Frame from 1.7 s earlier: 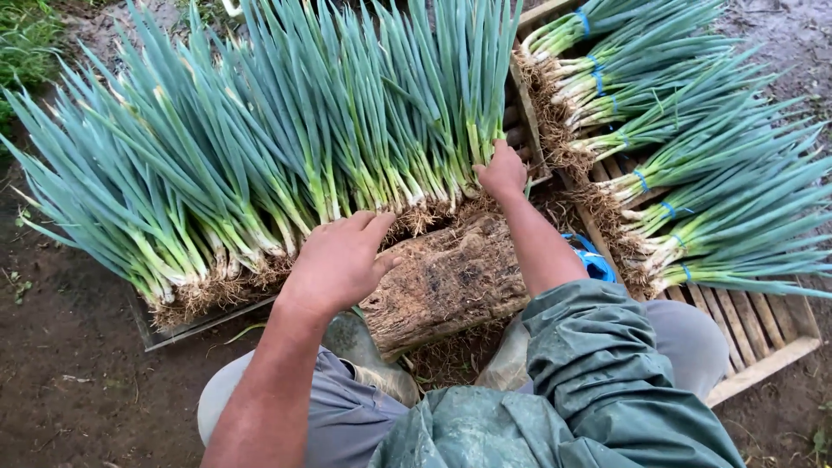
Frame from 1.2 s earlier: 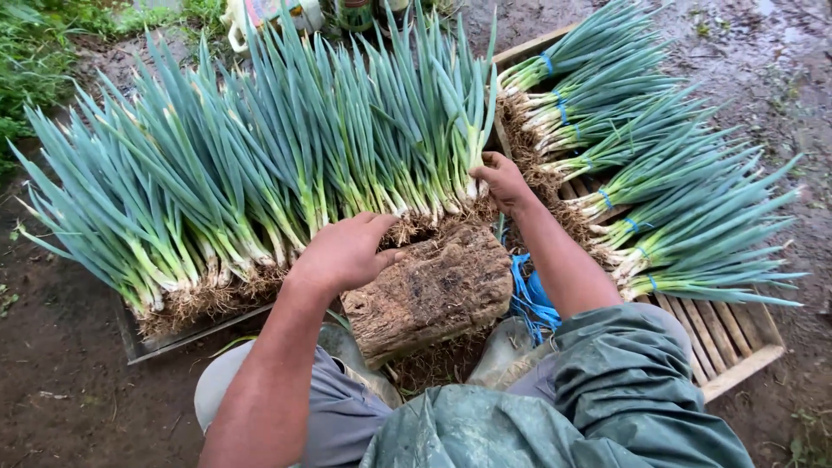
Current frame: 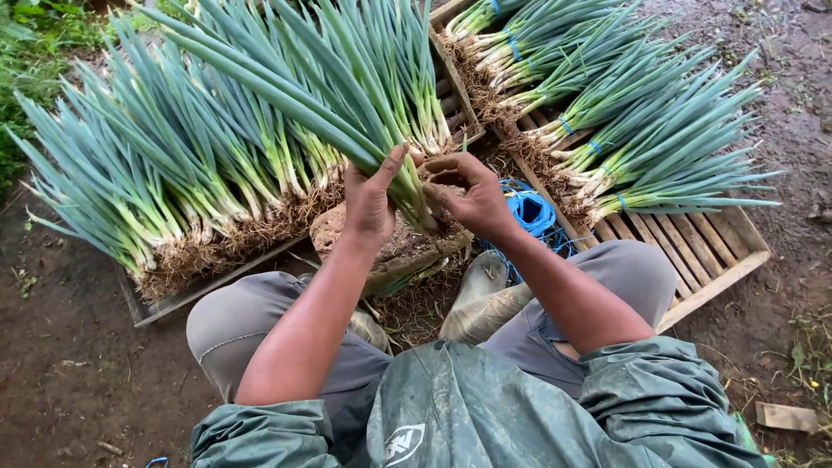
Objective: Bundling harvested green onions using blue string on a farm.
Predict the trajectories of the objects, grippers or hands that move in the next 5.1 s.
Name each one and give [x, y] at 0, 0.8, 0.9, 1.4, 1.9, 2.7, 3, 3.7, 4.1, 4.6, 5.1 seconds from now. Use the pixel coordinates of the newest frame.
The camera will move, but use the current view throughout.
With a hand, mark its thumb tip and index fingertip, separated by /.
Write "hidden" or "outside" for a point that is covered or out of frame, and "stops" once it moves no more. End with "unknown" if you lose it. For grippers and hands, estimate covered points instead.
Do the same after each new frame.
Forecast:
bunch of green onions: [348, 110] [341, 100] [343, 99] [405, 102] [413, 99] [392, 100] [346, 106] [283, 113] [251, 114] [244, 96] [244, 99]
left hand: [402, 151]/[391, 146] [395, 136]/[379, 128] [400, 136]/[380, 126] [375, 131]/[385, 116] [374, 144]/[383, 97] [414, 155]/[418, 150] [437, 162]/[412, 156] [377, 133]/[358, 131] [344, 121]/[325, 118] [364, 145]/[341, 112] [368, 150]/[347, 114]
right hand: [422, 190]/[423, 161] [428, 174]/[429, 165] [421, 186]/[425, 158] [426, 175]/[430, 151] [426, 186]/[427, 150] [416, 192]/[427, 152] [403, 207]/[400, 182] [410, 205]/[406, 191] [446, 170]/[446, 166] [436, 179]/[439, 156] [442, 180]/[440, 161]

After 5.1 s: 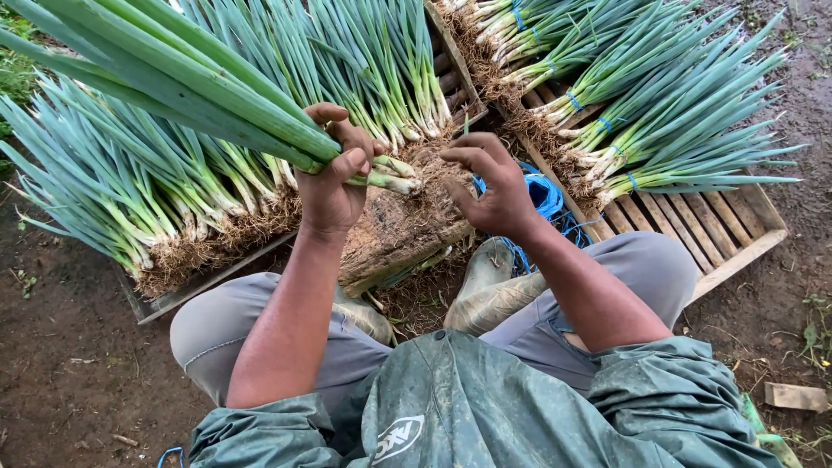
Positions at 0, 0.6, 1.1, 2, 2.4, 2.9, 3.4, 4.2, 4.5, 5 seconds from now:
bunch of green onions: [221, 101] [247, 94] [237, 96] [190, 127] [247, 93] [277, 87] [197, 101] [246, 94] [259, 98] [239, 112]
left hand: [362, 151]/[337, 112] [382, 154]/[359, 115] [380, 150]/[358, 116] [308, 150]/[276, 103] [374, 165]/[353, 114] [398, 175]/[385, 124] [348, 158]/[324, 108] [375, 159]/[356, 114] [380, 162]/[364, 117] [379, 164]/[359, 127]
right hand: [444, 177]/[441, 157] [440, 181]/[436, 183] [449, 173]/[442, 174] [441, 238]/[428, 233] [453, 173]/[449, 160] [437, 192]/[434, 191] [460, 189]/[451, 182] [435, 185]/[432, 183] [440, 186]/[437, 188] [445, 183]/[441, 183]

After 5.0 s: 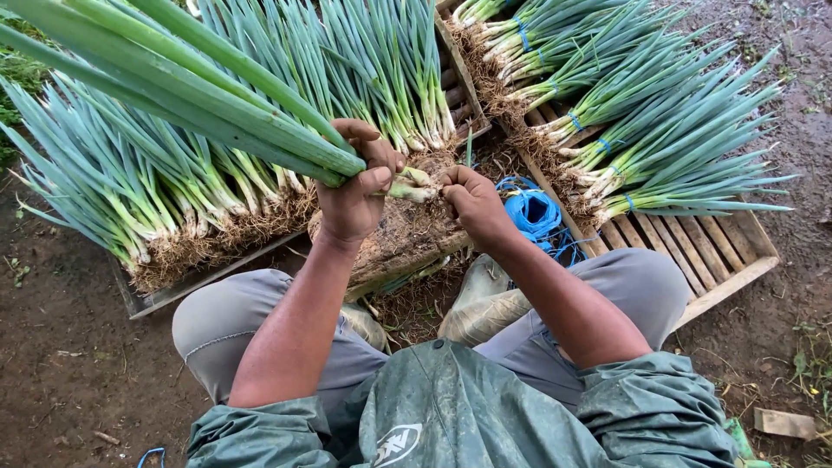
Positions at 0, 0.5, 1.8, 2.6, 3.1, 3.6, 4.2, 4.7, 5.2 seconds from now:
bunch of green onions: [254, 112] [247, 112] [237, 116] [213, 113] [230, 113] [210, 102] [364, 81] [358, 86] [235, 116]
left hand: [387, 169]/[370, 132] [378, 169]/[361, 134] [358, 180]/[346, 132] [338, 161]/[318, 117] [360, 163]/[343, 122] [350, 137]/[325, 112] [423, 163]/[416, 140] [438, 173]/[429, 150] [360, 123]/[354, 135]
right hand: [448, 192]/[444, 192] [458, 183]/[456, 184] [439, 197]/[432, 199] [440, 201]/[438, 183] [452, 193]/[445, 193] [452, 186]/[447, 176] [416, 206]/[437, 157] [420, 205]/[424, 169] [458, 173]/[454, 156]

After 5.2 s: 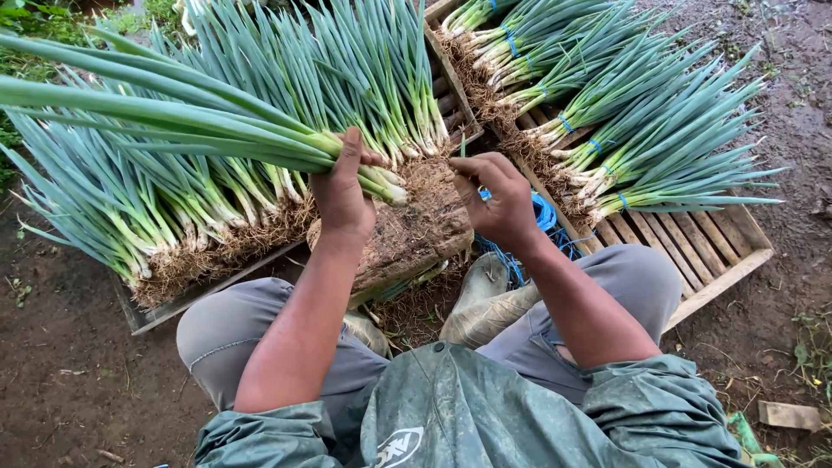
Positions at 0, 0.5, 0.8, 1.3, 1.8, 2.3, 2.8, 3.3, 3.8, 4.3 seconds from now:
bunch of green onions: [234, 127] [266, 120] [258, 130] [272, 121] [274, 119] [214, 127] [241, 118] [227, 124] [239, 122] [245, 128]
left hand: [356, 131]/[350, 142] [398, 152]/[379, 147] [389, 143]/[371, 142] [408, 153]/[390, 152] [400, 147]/[387, 147] [345, 126]/[334, 130] [374, 135]/[361, 135] [363, 128]/[351, 131] [374, 136]/[361, 137] [383, 140]/[372, 140]
right hand: [453, 176]/[449, 160] [410, 207]/[411, 192] [435, 187]/[432, 172] [427, 196]/[422, 189] [427, 202]/[423, 203] [424, 241]/[432, 233] [418, 208]/[417, 206] [424, 206]/[426, 194] [427, 199]/[422, 197] [437, 198]/[435, 199]

